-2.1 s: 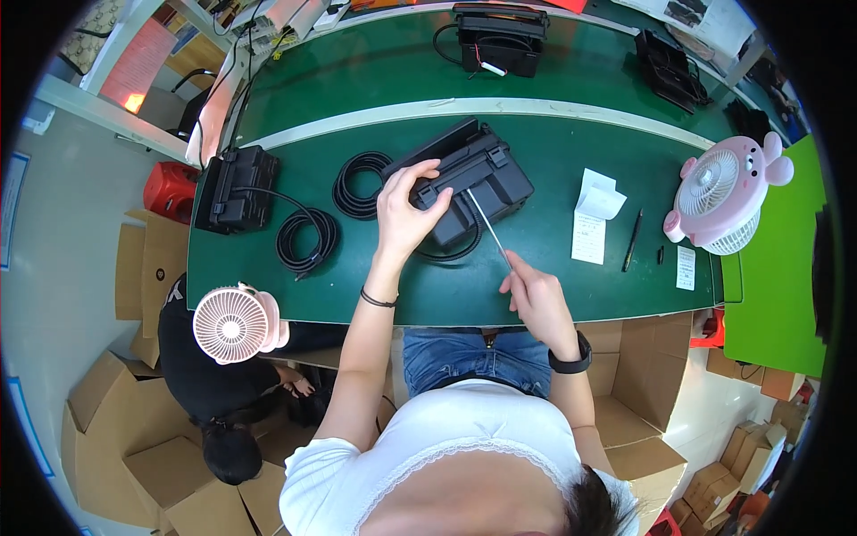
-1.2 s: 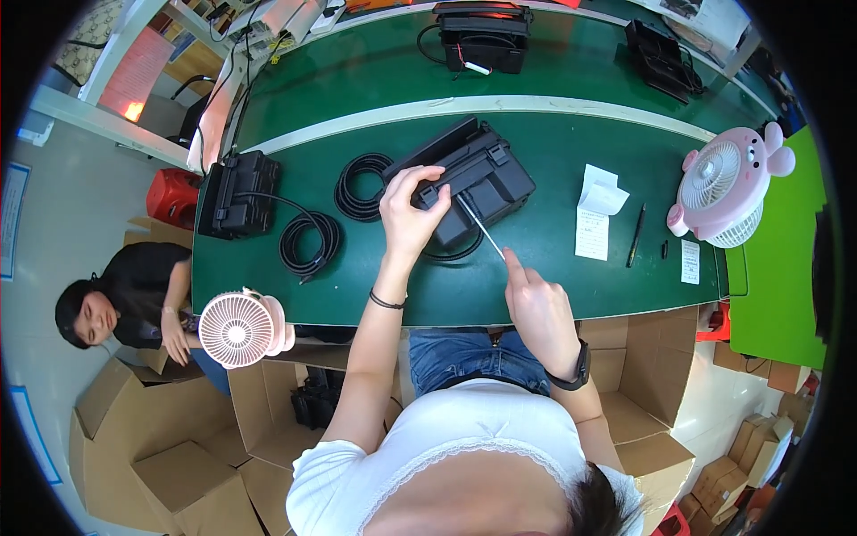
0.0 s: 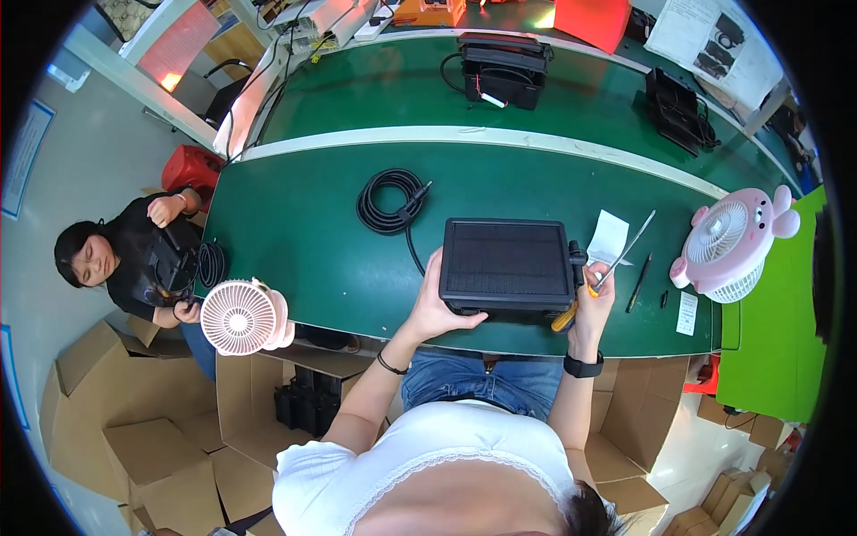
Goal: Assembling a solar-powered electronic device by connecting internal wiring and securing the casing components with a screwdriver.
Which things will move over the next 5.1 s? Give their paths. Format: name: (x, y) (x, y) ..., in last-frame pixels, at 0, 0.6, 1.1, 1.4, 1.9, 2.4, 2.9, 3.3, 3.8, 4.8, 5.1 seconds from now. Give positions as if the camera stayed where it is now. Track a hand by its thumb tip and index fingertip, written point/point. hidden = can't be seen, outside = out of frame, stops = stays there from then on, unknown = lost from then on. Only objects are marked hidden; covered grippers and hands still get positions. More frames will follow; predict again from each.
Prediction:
yellow-handled screwdriver: (599, 281) (571, 285) (569, 286) (567, 285) (558, 284) (558, 280) (570, 283) (569, 298) (572, 285) (577, 271) (572, 248)
black solar panel case: (509, 268) (319, 181) (272, 177) stops
black solar panel case: (503, 71) (503, 71) (503, 71) (503, 71) (478, 60) (473, 71) (513, 180) (512, 277) (501, 284) (507, 249) (500, 242)
coiled black cable: hidden hidden hidden hidden hidden (463, 77) (498, 187) (507, 291) (399, 237) (392, 240) (392, 240)
red wire with white fuse holder: (493, 100) (493, 100) (493, 100) (493, 100) (468, 93) (461, 108) (469, 250) (463, 355) (463, 355) (477, 329) (421, 298)
left hand: (483, 318)/(453, 245) (341, 208)/(284, 213) (286, 192)/(248, 216) (430, 123)/(427, 107) (457, 101)/(450, 75) (450, 84)/(440, 86) (465, 216)/(464, 206) (489, 293)/(487, 254) (381, 246)/(365, 220) (466, 342)/(473, 324) (429, 294)/(430, 288)
right hand: (579, 266)/(589, 264) (554, 274)/(556, 269) (551, 278)/(553, 274) (547, 280)/(549, 277) (538, 281)/(539, 278) (539, 276)/(540, 272) (555, 274)/(557, 264) (541, 305)/(558, 275) (548, 306)/(559, 274) (550, 277)/(565, 260) (545, 254)/(559, 239)

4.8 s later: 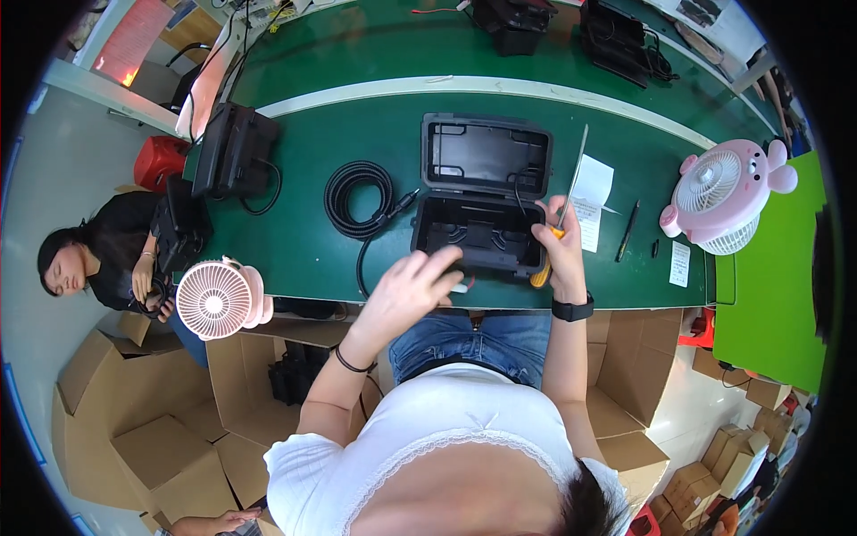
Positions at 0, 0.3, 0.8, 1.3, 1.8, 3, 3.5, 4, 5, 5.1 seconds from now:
yellow-handled screwdriver: (561, 220) (554, 195) (561, 215) (562, 193) (574, 194) (545, 230) (547, 236) (548, 233) (559, 220) (559, 220)
black solar panel case: (482, 198) (474, 190) (479, 188) (476, 234) (469, 204) (470, 207) (467, 209) (464, 197) stops
red wire with white fuse holder: (458, 285) (394, 257) (464, 237) (472, 289) hidden hidden hidden hidden hidden hidden
left hand: (447, 300)/(453, 280) (402, 252)/(403, 246) (485, 274)/(476, 232) (454, 312)/(459, 291) (472, 273)/(488, 238) (436, 235)/(404, 214) (435, 220)/(419, 200) (423, 193)/(384, 157) (423, 216)/(392, 177) (423, 214)/(392, 175)
right hand: (533, 227)/(548, 209) (525, 203)/(539, 186) (526, 224)/(544, 213) (535, 191)/(551, 192) (529, 191)/(559, 202) (511, 255)/(527, 219) (513, 248)/(539, 245) (509, 238)/(529, 219) (513, 221)/(537, 220) (512, 218)/(537, 218)

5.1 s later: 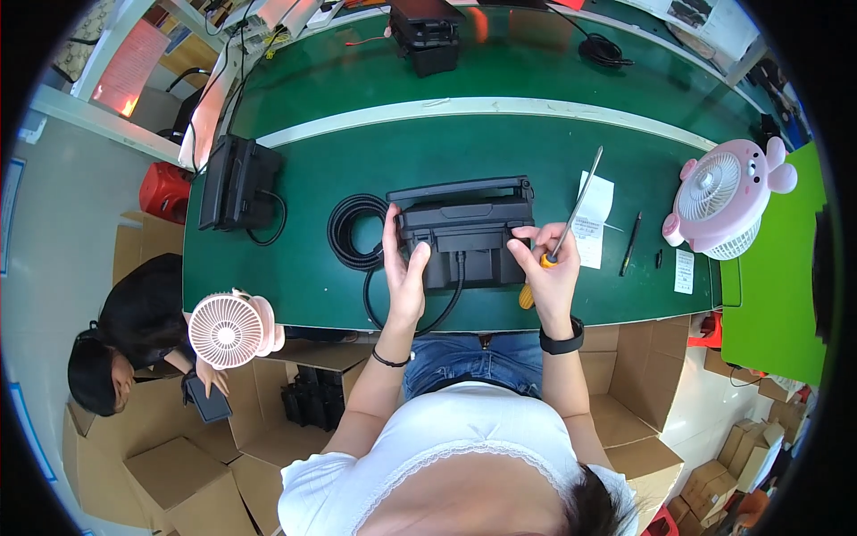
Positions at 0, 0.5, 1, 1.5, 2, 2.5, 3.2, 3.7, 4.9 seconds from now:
yellow-handled screwdriver: (560, 241) (558, 230) (541, 219) (553, 201) (552, 220) (563, 229) (559, 213) (562, 220) (527, 289)
black solar panel case: (463, 234) (465, 229) (462, 218) (474, 220) (477, 223) (476, 226) (470, 225) (476, 224) (469, 219)
black solar panel case: (426, 36) (426, 36) (426, 36) (426, 36) (426, 36) (426, 36) (387, 59) (390, 99) (390, 99)
left hand: (425, 243)/(393, 204) (428, 239)/(389, 203) (424, 221)/(390, 189) (435, 224)/(399, 188) (435, 223)/(396, 189) (414, 91)/(408, 72) (368, 66)/(365, 74) (416, 165)/(380, 138) (477, 215)/(468, 178)
right hand: (513, 242)/(538, 240) (514, 234)/(538, 241) (519, 216)/(540, 232) (519, 205)/(539, 201) (520, 227)/(539, 218) (542, 219)/(545, 215) (536, 197)/(543, 194) (537, 203)/(545, 202) (534, 303)/(534, 294)

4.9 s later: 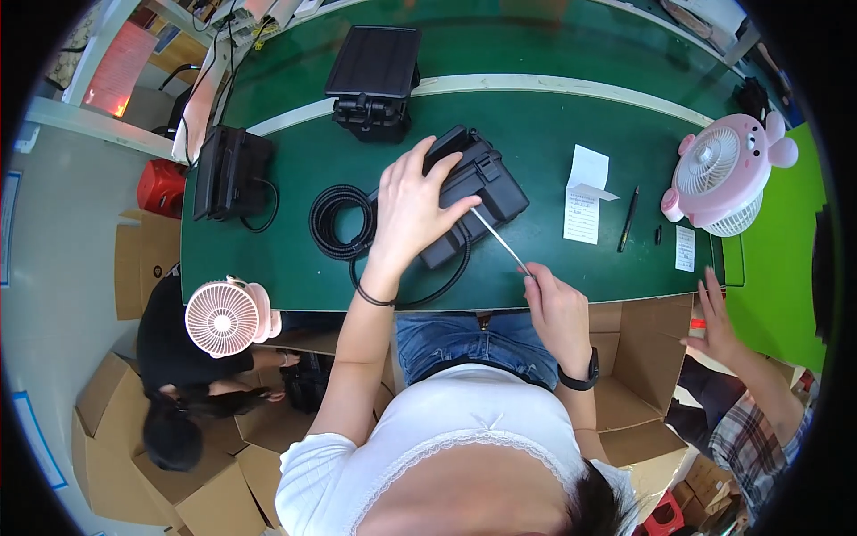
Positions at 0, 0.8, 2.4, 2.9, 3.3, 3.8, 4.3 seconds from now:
yellow-handled screwdriver: (521, 265) (506, 273) (477, 295) (477, 270) (487, 277) (557, 252) (536, 222)
black solar panel case: (458, 196) (458, 202) (458, 199) (461, 193) (459, 185) (461, 226) (369, 229)
left hand: (466, 191)/(455, 154) (425, 188)/(417, 166) (408, 192)/(408, 186) (409, 202)/(417, 196) (418, 196)/(421, 188) (473, 278)/(406, 268) (405, 257)/(325, 244)
right hand: (529, 280)/(529, 271) (514, 282)/(513, 271) (473, 297)/(463, 303) (482, 280)/(468, 284) (489, 278)/(475, 288) (557, 239)/(544, 232) (532, 213)/(523, 200)

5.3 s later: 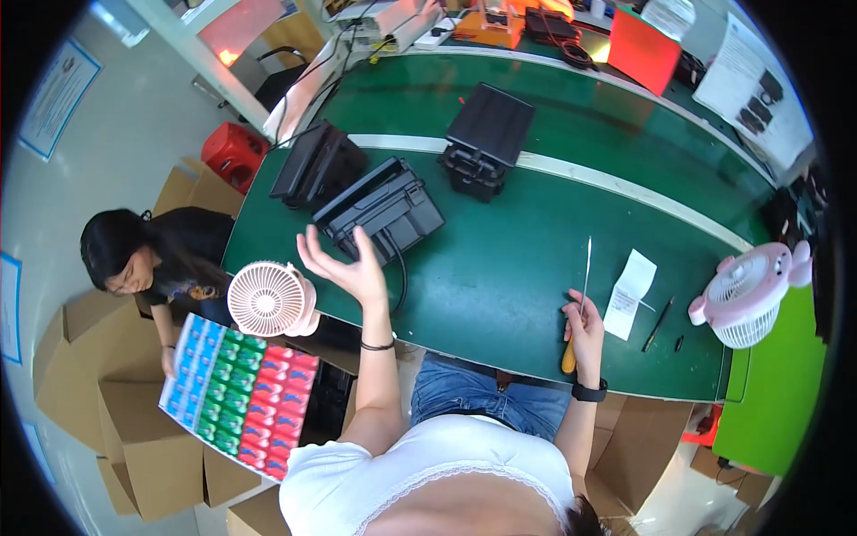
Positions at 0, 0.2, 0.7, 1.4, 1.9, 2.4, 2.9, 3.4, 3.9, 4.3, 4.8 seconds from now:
yellow-handled screwdriver: (580, 311) (576, 311) (577, 309) (610, 313) (590, 310) (610, 295) (620, 288) stops
black solar panel case: (486, 139) (486, 139) (487, 135) (519, 274) (520, 277) (533, 256) (519, 239) (522, 212) (558, 268) (557, 267) (552, 250)
red wire with white fuse holder: hidden hidden hidden (578, 202) (568, 205) (617, 256) (583, 287) (546, 290) (506, 331) stops
left hand: (361, 227)/(315, 224) (432, 230)/(409, 209) (493, 184)/(478, 171) (446, 291)/(435, 288) (487, 325)/(483, 267) (456, 241)/(495, 217) (500, 259)/(470, 211) (496, 194)/(501, 165) (547, 234)/(556, 214) (505, 306)/(550, 266) (520, 214)/(516, 168)
right hand: (570, 305)/(569, 291) (568, 306)/(565, 293) (568, 303)/(566, 291) (603, 305)/(601, 291) (577, 310)/(593, 286) (607, 302)/(614, 280) (584, 328)/(585, 314) (561, 329)/(566, 322) (600, 319)/(617, 296) (586, 312)/(609, 293) (577, 320)/(603, 296)

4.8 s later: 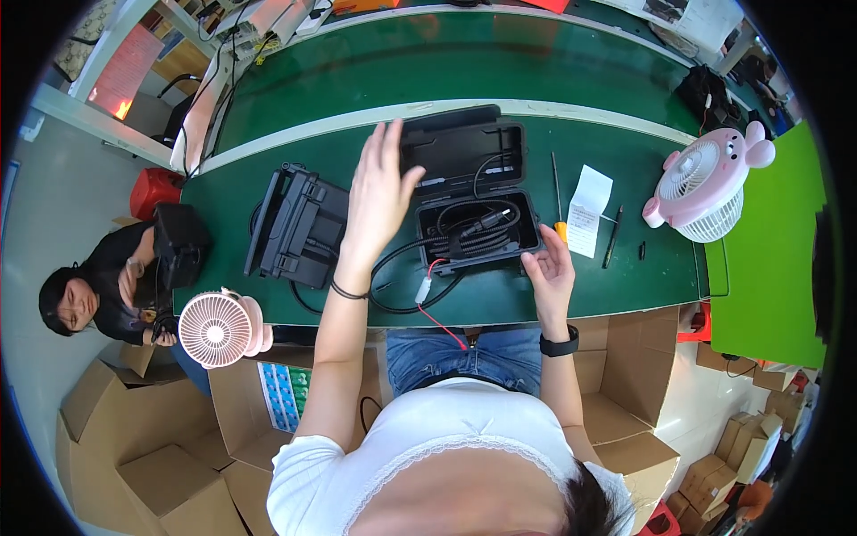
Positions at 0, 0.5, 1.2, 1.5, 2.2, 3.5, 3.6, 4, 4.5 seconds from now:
black solar panel case: (297, 226) (297, 226) (297, 226) (290, 224) (204, 199) stops
coiled black cable: (477, 228) (465, 226) (344, 233) stops
red wire with white fuse holder: (423, 291) (423, 291) (423, 291) (423, 291) (423, 291) (406, 278) (409, 278) (442, 304) (444, 220)
left hand: (422, 165)/(402, 120) (465, 242)/(449, 194) (337, 253)/(310, 220) (332, 277)/(313, 227) (229, 212)/(210, 184) (406, 283)/(439, 270) (411, 287)/(441, 276) (432, 293)/(442, 277) (431, 236)/(430, 216)
right hand: (521, 255)/(542, 223) (520, 259)/(537, 230) (527, 259)/(540, 236) (528, 258)/(540, 236) (527, 255)/(537, 238) (515, 267)/(525, 265) stops

